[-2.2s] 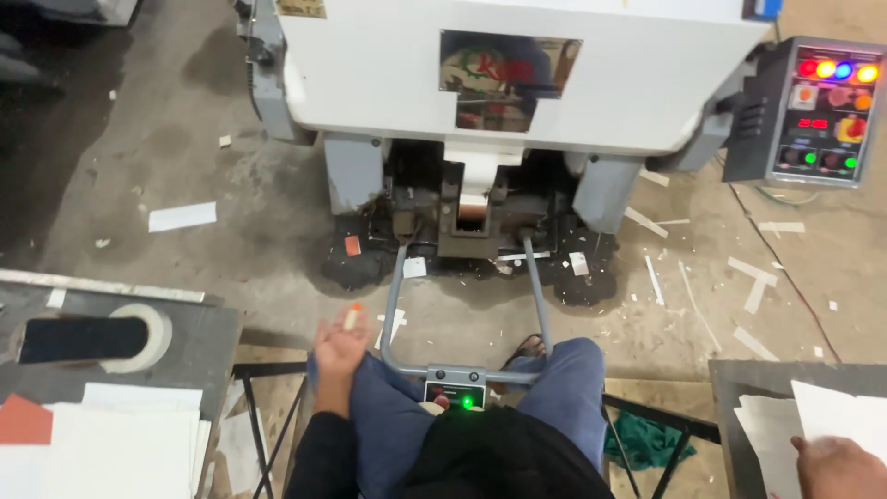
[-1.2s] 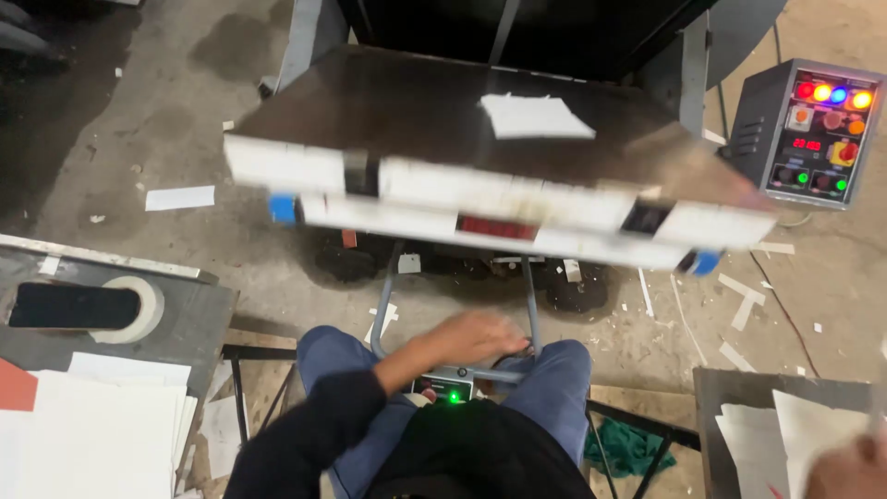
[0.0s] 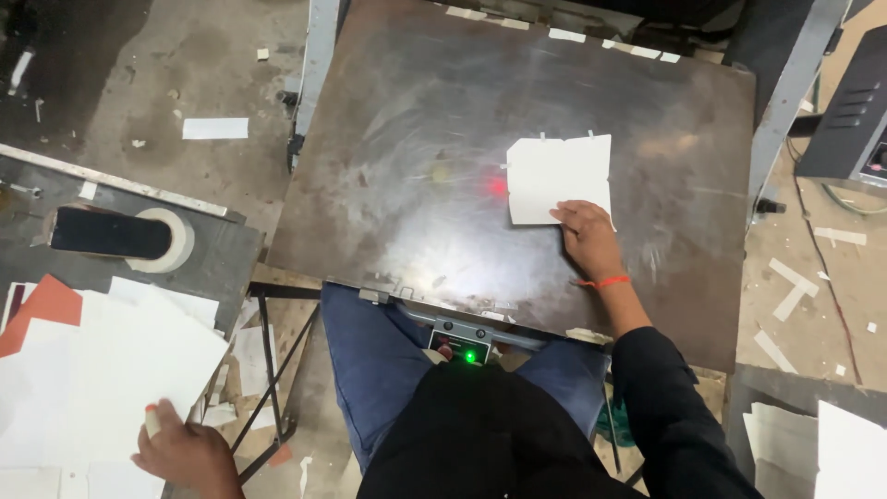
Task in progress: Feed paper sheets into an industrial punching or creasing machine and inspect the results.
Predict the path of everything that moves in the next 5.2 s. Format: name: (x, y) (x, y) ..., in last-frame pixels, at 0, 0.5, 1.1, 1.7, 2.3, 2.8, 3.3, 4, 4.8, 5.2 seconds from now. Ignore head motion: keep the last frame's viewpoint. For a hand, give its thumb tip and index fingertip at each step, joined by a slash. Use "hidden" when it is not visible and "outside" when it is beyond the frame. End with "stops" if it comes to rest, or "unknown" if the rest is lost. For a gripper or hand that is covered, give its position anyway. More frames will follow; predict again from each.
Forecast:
white die-cut paper sheet: (559, 180) (571, 142) hidden hidden (585, 83) (523, 268) (132, 362) (145, 371) stops
white die-cut paper sheet: (854, 453) (854, 453) (877, 428) (872, 342) (866, 252) (565, 188) (551, 173) (559, 135) hidden hidden
white die-cut paper sheet: hidden hidden hidden hidden hidden (839, 436) (839, 436) (839, 436) outside outside
left hand: (186, 430)/(174, 409) (264, 349)/(245, 342) (446, 324)/(444, 320) (436, 303)/(432, 303) (560, 291)/(566, 283) (482, 328)/(501, 287) (186, 400)/(179, 378) (272, 330)/(261, 319) (432, 293)/(430, 291) (429, 300)/(427, 295)
right hand: (566, 223)/(554, 212) (543, 167)/(551, 141) (844, 423)/(867, 413) unknown

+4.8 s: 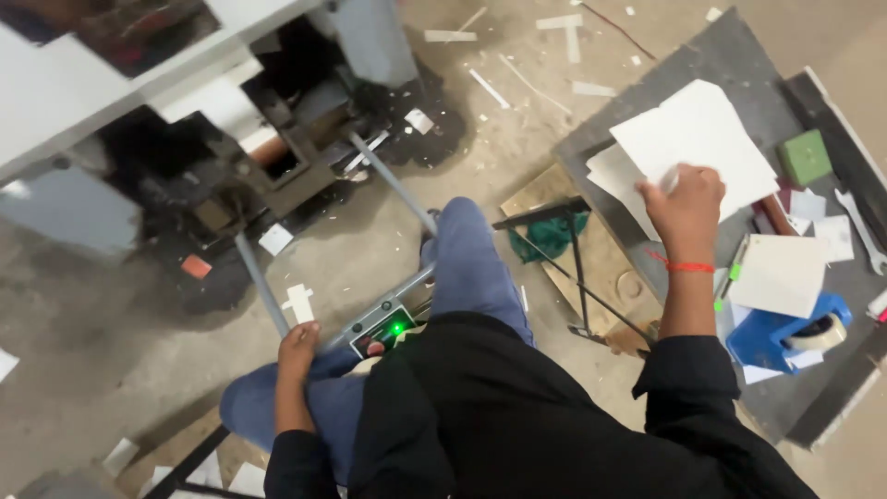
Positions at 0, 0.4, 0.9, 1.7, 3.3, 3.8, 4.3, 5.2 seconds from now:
white die-cut paper sheet: hidden hidden outside (303, 288) outside stops
white die-cut paper sheet: (693, 146) (700, 156) (702, 124) (280, 158) hidden hidden hidden (278, 333)
white die-cut paper sheet: hidden hidden hidden (654, 173) hidden hidden (642, 155) (275, 186)
left hand: (321, 328)/(320, 326) (324, 336)/(321, 332) (370, 331)/(366, 326) (311, 364)/(308, 331) (357, 311)/(348, 310) (361, 313)/(351, 314) (356, 355)/(364, 346) (317, 388)/(306, 355)
right hand: (647, 181)/(671, 170) (667, 202)/(678, 184) (690, 178)/(681, 156) (348, 178)/(324, 177) unknown

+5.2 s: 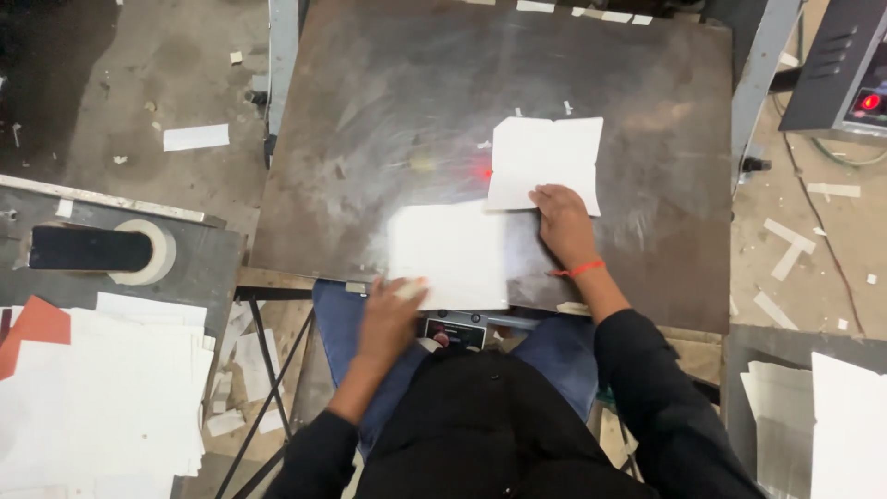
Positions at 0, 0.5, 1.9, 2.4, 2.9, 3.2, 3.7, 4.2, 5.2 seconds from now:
white die-cut paper sheet: (448, 256) (98, 396) (119, 409) stops
white die-cut paper sheet: (546, 164) (520, 158) hidden hidden (585, 162) (585, 162) (558, 211) (621, 285) (489, 188)
white die-cut paper sheet: (851, 426) (851, 426) (851, 426) (851, 426) (860, 426) (865, 426) (845, 449) stops
left hand: (412, 316)/(427, 287) (175, 435)/(158, 418) (434, 324)/(428, 319) (439, 331)/(426, 326) (450, 305)/(435, 306) (461, 323)/(457, 321) (540, 308)/(537, 258) (519, 332)/(528, 329) (484, 260)/(499, 263)

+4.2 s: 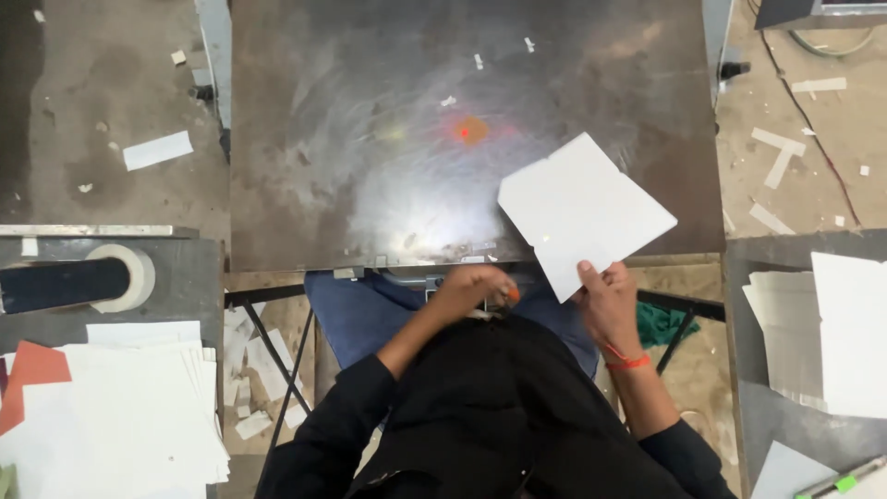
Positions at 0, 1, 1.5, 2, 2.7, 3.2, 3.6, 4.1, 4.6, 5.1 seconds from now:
white die-cut paper sheet: (585, 215) (394, 131) (360, 127) (347, 171) (321, 142) (348, 135) (359, 123) (359, 138) (362, 141) (372, 145)
left hand: (511, 290)/(519, 285) (452, 217)/(469, 218) (457, 215)/(471, 213) (408, 223)/(426, 219) (401, 193)/(416, 208) (412, 192)/(423, 203) (418, 192)/(428, 213) (408, 197)/(419, 203) (404, 201)/(413, 212) (405, 208)/(414, 214)
right hand: (582, 263)/(576, 255) (596, 154)/(602, 147) (606, 160)/(604, 140) (595, 137)/(601, 109) (549, 181)/(540, 179) (549, 175)/(540, 172) (546, 171)/(540, 165) (537, 182)/(532, 176) (531, 191)/(525, 185) (526, 201)/(521, 195)

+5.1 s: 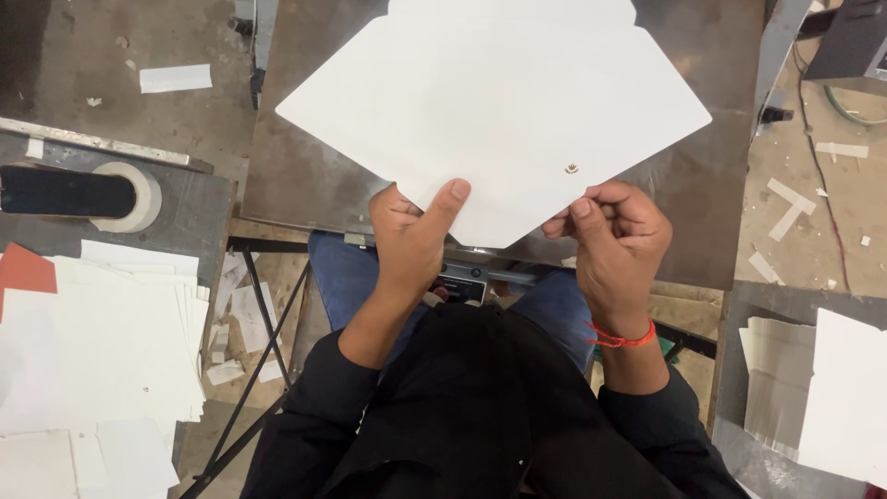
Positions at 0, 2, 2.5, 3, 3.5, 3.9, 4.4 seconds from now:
white die-cut paper sheet: (495, 105) (114, 337) (132, 334) stops
white die-cut paper sheet: (848, 395) hidden (555, 102) (543, 79) (544, 81) (545, 89) outside
left hand: (458, 184)/(464, 192) (84, 341)/(74, 336) (494, 281)/(487, 264) (466, 290)/(468, 278) (468, 291)/(470, 277) (473, 287)/(474, 274) (441, 271)/(436, 264)
right hand: (582, 197)/(577, 190) (746, 223)/(747, 203) (571, 162)/(556, 145) (562, 134)/(548, 126) (557, 138)/(546, 126) (531, 137)/(536, 107) (500, 148)/(499, 131)

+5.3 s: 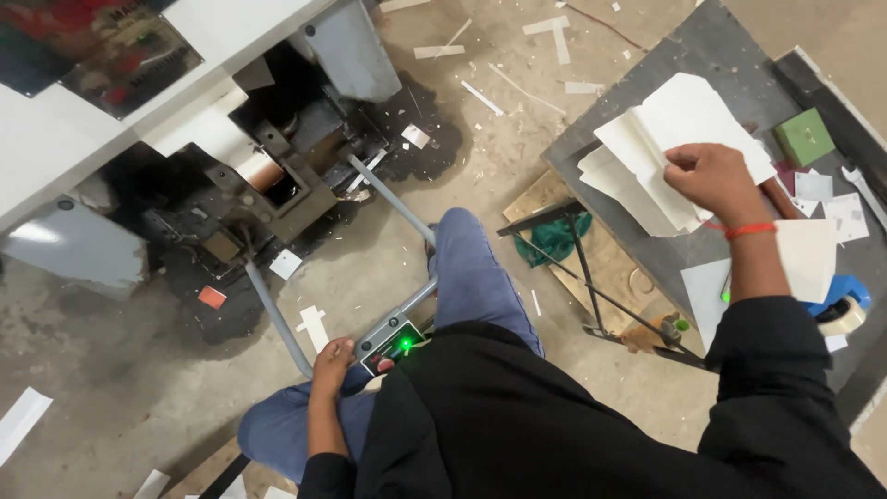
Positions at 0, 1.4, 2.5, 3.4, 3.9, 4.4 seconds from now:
white die-cut paper sheet: hidden (300, 298) outside stops
white die-cut paper sheet: (686, 139) (274, 162) (202, 106) hidden hidden (240, 145)
white die-cut paper sheet: hidden (576, 188) (576, 188) (678, 138) (680, 139) (366, 105)
left hand: (351, 340)/(352, 340) (328, 357)/(314, 328) outside (333, 340)/(332, 339) (332, 341)/(330, 332) (332, 207)/(322, 190)
right hand: (659, 179)/(664, 165) (327, 194)/(300, 196) (240, 133)/(218, 126) (635, 183)/(658, 163) (654, 155)/(661, 157) (443, 136)/(410, 117)

